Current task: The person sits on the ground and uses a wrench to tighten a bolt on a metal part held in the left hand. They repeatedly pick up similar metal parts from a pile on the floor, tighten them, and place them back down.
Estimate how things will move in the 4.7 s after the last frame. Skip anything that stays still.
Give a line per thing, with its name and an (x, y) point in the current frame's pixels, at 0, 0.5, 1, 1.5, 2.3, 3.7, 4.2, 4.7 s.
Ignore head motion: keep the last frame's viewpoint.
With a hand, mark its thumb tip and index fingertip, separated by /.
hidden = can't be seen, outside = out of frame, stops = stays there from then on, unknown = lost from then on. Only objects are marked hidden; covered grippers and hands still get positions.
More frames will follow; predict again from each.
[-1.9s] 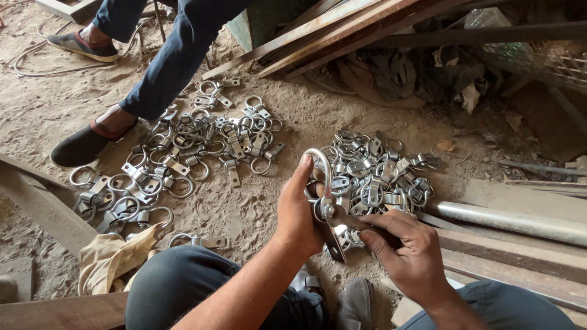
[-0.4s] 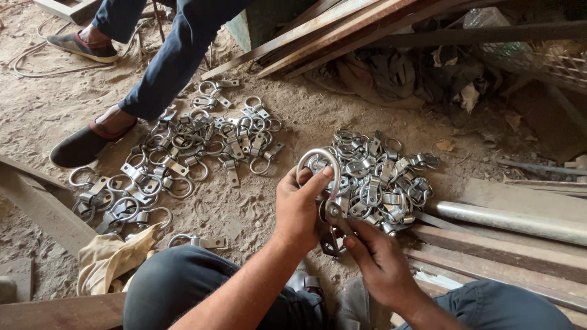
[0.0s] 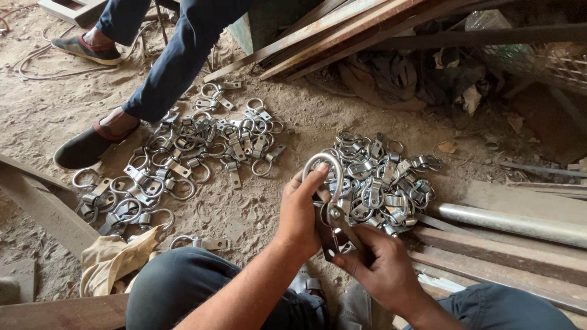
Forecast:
steel shackle with hinged plate: (327, 204) (338, 201) (309, 188) (314, 194) (326, 204) (317, 196) (321, 197) (330, 205)
open-ended wrench: (353, 238) (368, 231) (381, 216) (396, 200) (394, 199) (374, 216) (357, 227) (361, 232)
left hand: (324, 168)/(325, 175) (316, 161)/(349, 157) (267, 155)/(310, 140) (265, 156)/(317, 144) (292, 157)/(333, 153) (269, 151)/(323, 145) (274, 156)/(329, 148) (291, 159)/(335, 156)
right hand: (333, 257)/(341, 238) (352, 246)/(351, 246) (432, 223)/(417, 210) (389, 222)/(374, 217) (393, 220)/(377, 225) (382, 222)/(360, 220) (359, 238)/(348, 226) (361, 233)/(363, 243)

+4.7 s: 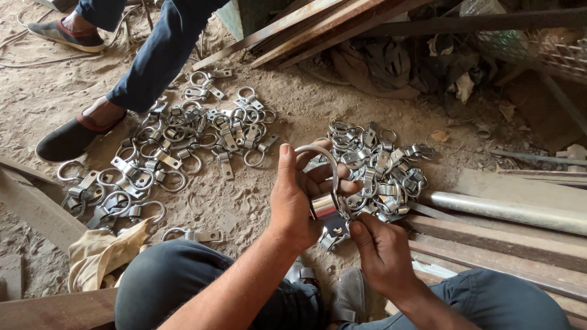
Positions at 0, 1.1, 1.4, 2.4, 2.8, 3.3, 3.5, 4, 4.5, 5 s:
steel shackle with hinged plate: (321, 194) (311, 185) (320, 195) (313, 184) (314, 189) (319, 189) (310, 181) (305, 182) (309, 185) (314, 186)
open-ended wrench: (352, 222) (410, 200) (386, 198) (412, 203) (423, 206) (401, 186) (396, 188) (389, 192) (382, 196) (375, 201)
left hand: (281, 148)/(326, 145) (258, 143)/(320, 135) (280, 149)/(334, 147) (275, 142)/(329, 143) (266, 142)/(323, 143) (271, 148)/(335, 146) (263, 148)/(324, 144) (254, 154)/(313, 147) (258, 152)/(318, 148) (268, 150)/(324, 148)
right hand: (352, 222)/(354, 232) (424, 209)/(405, 232) (381, 210)/(369, 226) (419, 233)/(410, 226) (403, 224)/(388, 221) (404, 205)/(386, 215) (395, 207)/(377, 214) (376, 230)/(371, 224) (465, 256)/(427, 258) (384, 226)/(365, 229)

